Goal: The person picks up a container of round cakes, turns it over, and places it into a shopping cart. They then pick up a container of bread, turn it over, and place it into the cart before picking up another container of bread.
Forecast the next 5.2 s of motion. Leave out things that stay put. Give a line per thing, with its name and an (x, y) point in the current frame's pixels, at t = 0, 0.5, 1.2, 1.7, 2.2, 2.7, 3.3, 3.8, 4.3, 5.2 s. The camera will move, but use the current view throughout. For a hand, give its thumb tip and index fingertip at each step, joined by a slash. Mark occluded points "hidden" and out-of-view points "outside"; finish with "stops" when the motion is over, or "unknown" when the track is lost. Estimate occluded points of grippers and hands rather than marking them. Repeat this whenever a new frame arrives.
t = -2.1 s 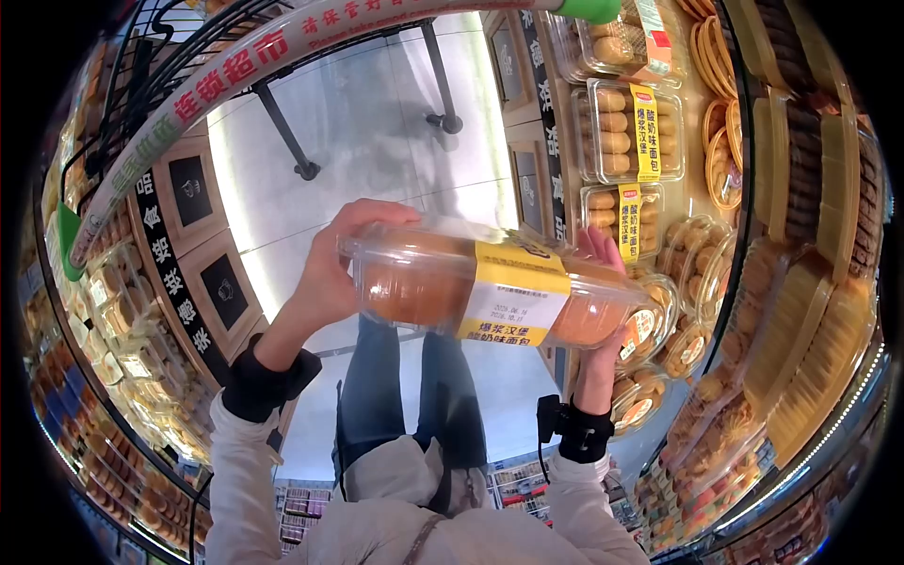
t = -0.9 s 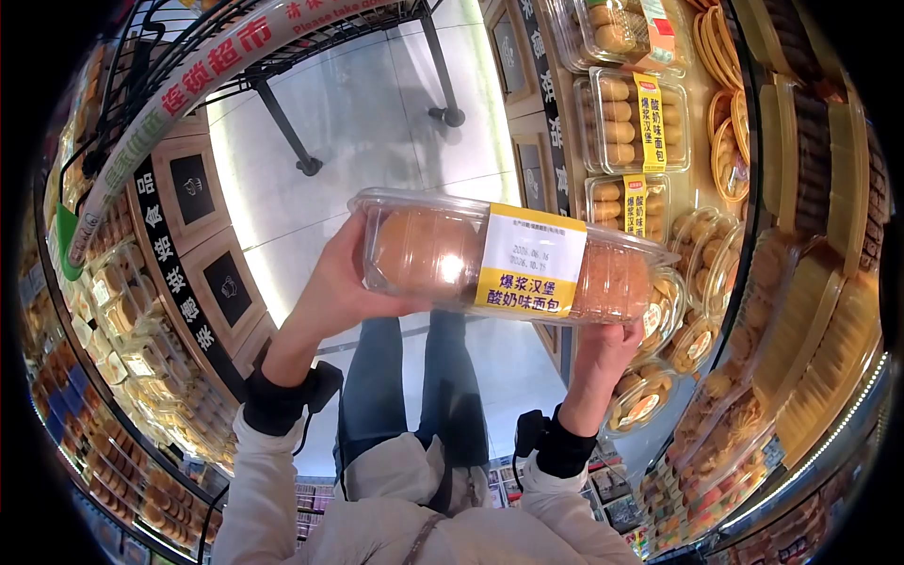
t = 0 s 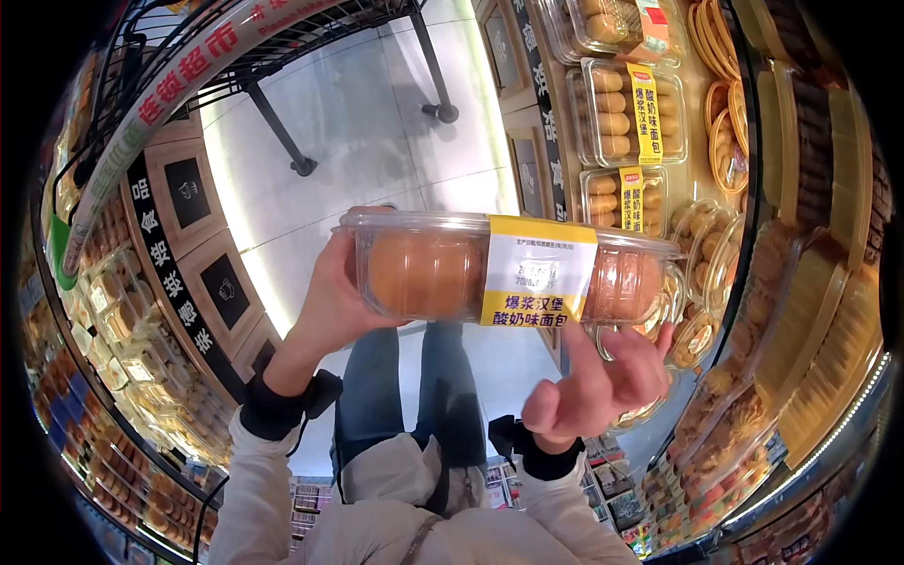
clear bread box with yellow label: (511, 268) (512, 274) (512, 277) (516, 281) (522, 285) stops
left hand: (421, 321)/(393, 217) (422, 326)/(396, 222) (420, 329)/(395, 222) (415, 327)/(392, 232) (425, 331)/(412, 227) (433, 330)/(418, 227) stops
right hand: (541, 392)/(584, 326) (516, 364)/(548, 305) (548, 365)/(566, 309) (656, 335)/(658, 268) (635, 355)/(641, 297) (633, 345)/(640, 301) (637, 358)/(641, 300) (634, 365)/(640, 301) (634, 364)/(641, 300) (637, 354)/(639, 296)

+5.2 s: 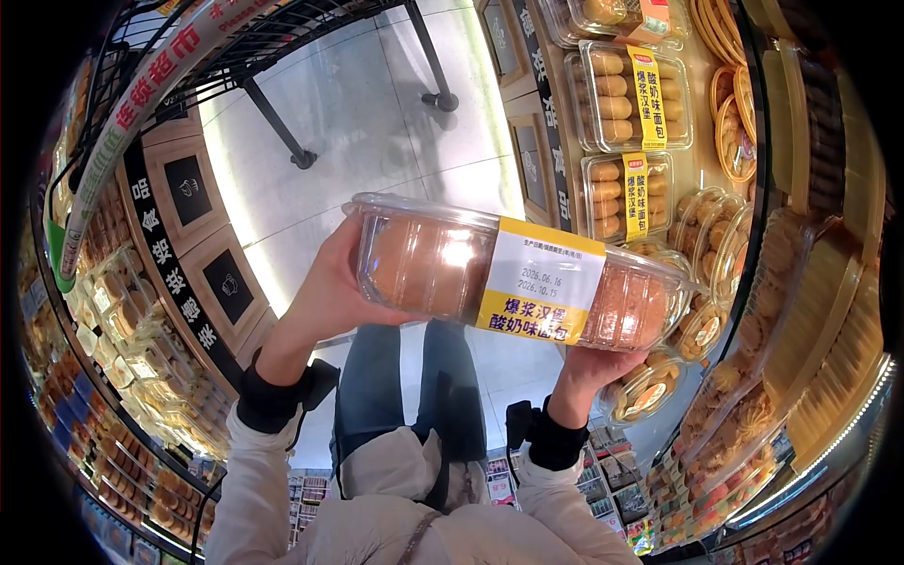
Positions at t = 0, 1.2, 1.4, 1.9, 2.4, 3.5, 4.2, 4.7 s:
clear bread box with yellow label: (521, 273) (521, 270) (521, 270) (530, 277) (573, 424) (91, 144) hidden hidden

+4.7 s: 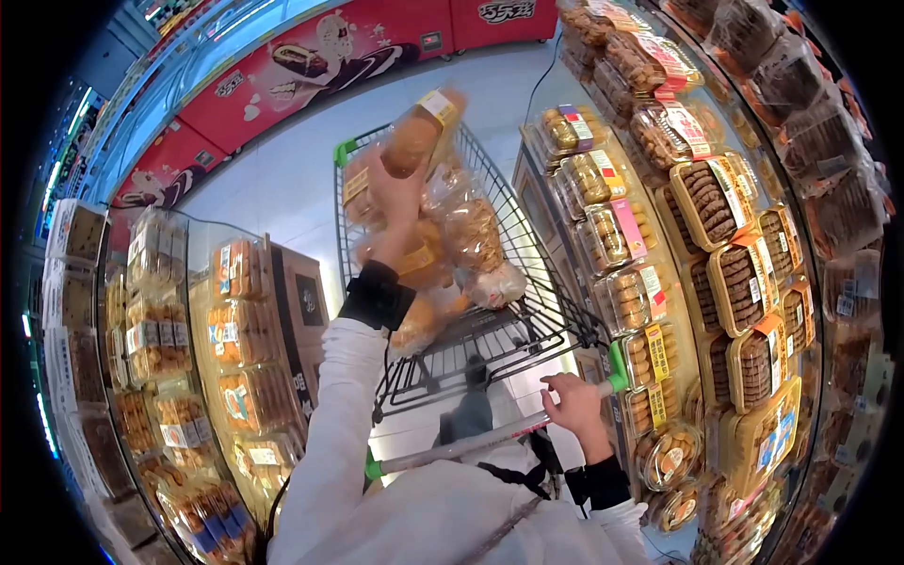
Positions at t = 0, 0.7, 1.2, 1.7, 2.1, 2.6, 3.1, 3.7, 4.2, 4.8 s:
clear bread box with yellow label: (421, 134) (430, 130) (436, 147) stops
wire shopping cart with green handle ends: (452, 290) (460, 253) (459, 251) (460, 258) (475, 299) (521, 361) (519, 375) (535, 384) (518, 369) (504, 363)
left hand: (421, 162)/(387, 152) (443, 141)/(414, 135) (459, 164)/(433, 154) (463, 172)/(429, 155) (528, 138)/(505, 96) (572, 447)/(582, 435) (496, 474)/(492, 465) (498, 454)/(493, 458) (493, 454)/(485, 456) (480, 452)/(464, 449)
right hand: (547, 392)/(549, 382) (550, 387)/(551, 379) (552, 387)/(551, 379) (552, 390)/(552, 383) (549, 399)/(553, 393) (571, 436)/(576, 419) (568, 431)/(572, 413) (566, 434)/(575, 429) (592, 436)/(598, 425) (636, 431)/(634, 431)

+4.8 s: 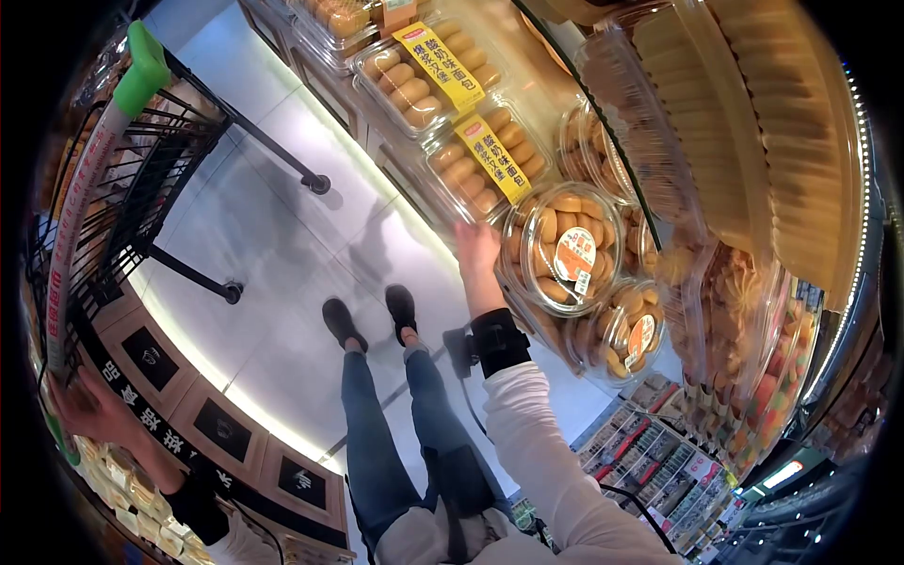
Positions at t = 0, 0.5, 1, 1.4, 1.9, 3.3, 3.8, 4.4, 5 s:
clear bread box with yellow label: (487, 162) (469, 184) (470, 178) (475, 171) (446, 221) hidden hidden hidden hidden
right hand: (480, 221)/(477, 222) (473, 249)/(477, 239) (480, 243)/(479, 231) (483, 234)/(484, 228) (474, 282)/(466, 263) unknown

